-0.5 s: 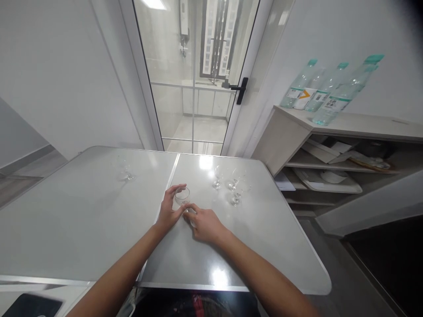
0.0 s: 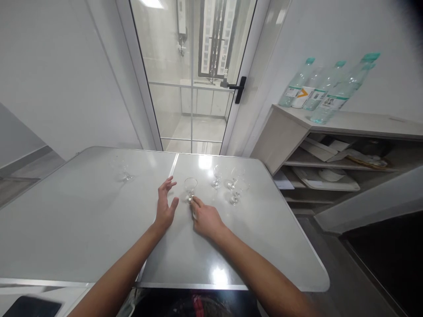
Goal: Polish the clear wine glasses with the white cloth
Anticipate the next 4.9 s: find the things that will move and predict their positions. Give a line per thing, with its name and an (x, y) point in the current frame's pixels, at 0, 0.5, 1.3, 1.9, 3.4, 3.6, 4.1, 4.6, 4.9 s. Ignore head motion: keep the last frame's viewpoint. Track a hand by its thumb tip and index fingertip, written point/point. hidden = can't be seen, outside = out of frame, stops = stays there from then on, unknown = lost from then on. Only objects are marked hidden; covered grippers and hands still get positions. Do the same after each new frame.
white cloth: (194, 214) (197, 209) (208, 208) (198, 207) (184, 219) (188, 226) (188, 225) (188, 221) (197, 202)
clear wine glass: (190, 189) (197, 183) (217, 189) stops
clear wine glass: (122, 171) (122, 171) (122, 171) (122, 171) (122, 171) (122, 171) (122, 171) (138, 167) (181, 197)
left hand: (178, 197)/(171, 181) (179, 193)/(177, 184) (180, 193)/(179, 188) (192, 206)/(192, 210) (177, 195)/(180, 194) (171, 188)/(171, 187) (138, 171)/(102, 169) (146, 168)/(136, 163) (180, 203)/(179, 190)
right hand: (197, 219)/(190, 200) (200, 211)/(192, 199) (214, 213)/(214, 203) (196, 210)/(195, 206) (194, 223)/(188, 214) (194, 224)/(188, 217) (193, 218)/(189, 210) (193, 213)/(189, 204) (199, 200)/(196, 197)

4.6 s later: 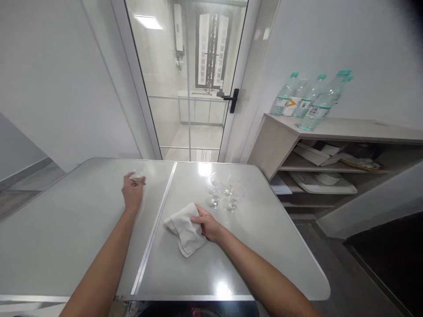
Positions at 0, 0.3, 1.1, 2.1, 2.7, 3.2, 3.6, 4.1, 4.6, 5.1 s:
white cloth: (186, 229) (195, 210) (191, 215) (188, 216) (189, 218) (191, 217) (192, 216) (193, 216) (192, 211) (194, 211)
clear wine glass: (137, 177) (179, 205) (183, 217) (182, 213) stops
left hand: (145, 178)/(136, 173) (179, 211)/(177, 198) (182, 225)/(186, 209) (170, 201)/(168, 206) (169, 201)/(169, 206) (172, 202)/(170, 206) (172, 200)/(171, 205) (175, 203)/(172, 208) (174, 200)/(173, 207) (175, 199)/(174, 205)
right hand: (191, 221)/(187, 212) (197, 207)/(194, 204) (192, 229)/(179, 214) (188, 224)/(182, 207) (191, 214)/(190, 200) (196, 206)/(195, 197) (196, 208)/(196, 197) (195, 210)/(195, 196) (194, 219)/(190, 201) (198, 217)/(187, 208)

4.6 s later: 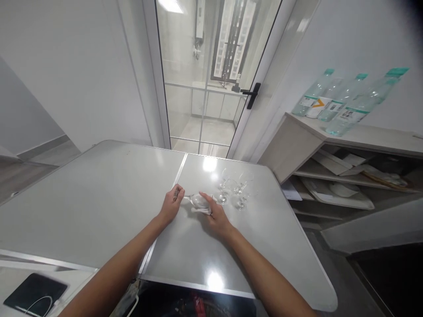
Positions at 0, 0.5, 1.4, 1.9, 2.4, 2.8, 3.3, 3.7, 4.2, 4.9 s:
white cloth: (200, 203) (202, 204) (218, 195) (208, 201) (196, 205) (193, 217) (192, 213) (202, 213) (195, 224) hidden
clear wine glass: (194, 201) (195, 201) (198, 188) (201, 206) (206, 202) (196, 199) (193, 201) (182, 198) (185, 197) (204, 186)
left hand: (184, 190)/(182, 197) (185, 190)/(183, 196) (189, 195)/(185, 204) (195, 213)/(185, 220) (199, 217)/(202, 214) (191, 199)/(197, 187) (191, 202)/(192, 187) (177, 188)/(177, 176) (191, 198)/(188, 181) (186, 191)/(184, 179)
right hand: (202, 212)/(199, 193) (205, 210)/(196, 200) (213, 200)/(223, 189) (212, 214)/(211, 187) (199, 210)/(200, 196) (198, 209)/(194, 205) (195, 212)/(192, 206) (199, 209)/(201, 216) (197, 224)/(187, 216) (199, 211)/(202, 198)

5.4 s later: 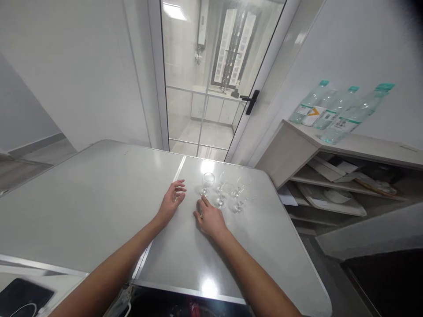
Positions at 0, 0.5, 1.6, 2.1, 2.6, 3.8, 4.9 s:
white cloth: hidden hidden (196, 210) (195, 227) stops
left hand: (185, 193)/(185, 186) (188, 196)/(187, 202) (188, 197)/(178, 210) (188, 199)/(175, 208) (186, 198)/(177, 211) (223, 185)/(237, 184) (221, 183)/(234, 191)
right hand: (196, 213)/(198, 204) (198, 209)/(198, 201) (196, 207)/(194, 206) (189, 225)/(191, 230) (188, 224)/(191, 228) (187, 221)/(190, 225) (186, 221)/(190, 225)

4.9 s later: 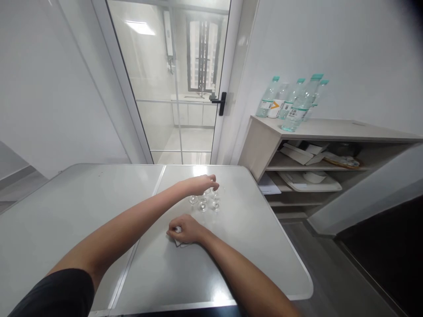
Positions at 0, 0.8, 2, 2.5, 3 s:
bunch of clear wine glasses: (206, 197) (169, 192) (81, 213) stops
left hand: (200, 187)/(214, 193) (164, 186)/(170, 185) (81, 203)/(83, 198) (29, 248)/(24, 246) (80, 202)/(73, 197)

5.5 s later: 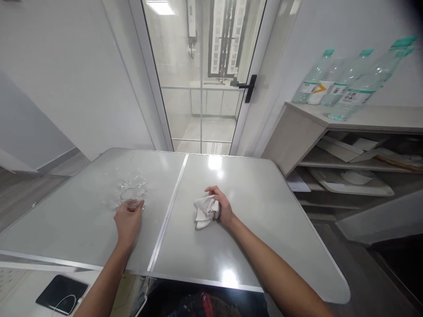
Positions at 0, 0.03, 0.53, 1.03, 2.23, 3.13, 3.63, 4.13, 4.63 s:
white cloth: (206, 210) (207, 210) (217, 200) (215, 204) hidden (215, 200) (214, 196) (221, 190) (218, 193)
clear wine glass: (132, 198) (133, 198) (204, 186) (196, 185) (210, 199) (211, 200) (210, 197) (214, 194) (213, 194)
left hand: (142, 201)/(137, 202) (144, 201)/(139, 202) (214, 191)/(208, 193) (206, 188)/(197, 191) (208, 203)/(209, 199) (209, 199)/(203, 208) (208, 199)/(208, 200) (209, 198)/(207, 197) (210, 195)/(206, 206)
right hand: (214, 196)/(206, 193) (215, 194)/(208, 193) (228, 180)/(225, 182) (216, 198)/(213, 189) unknown

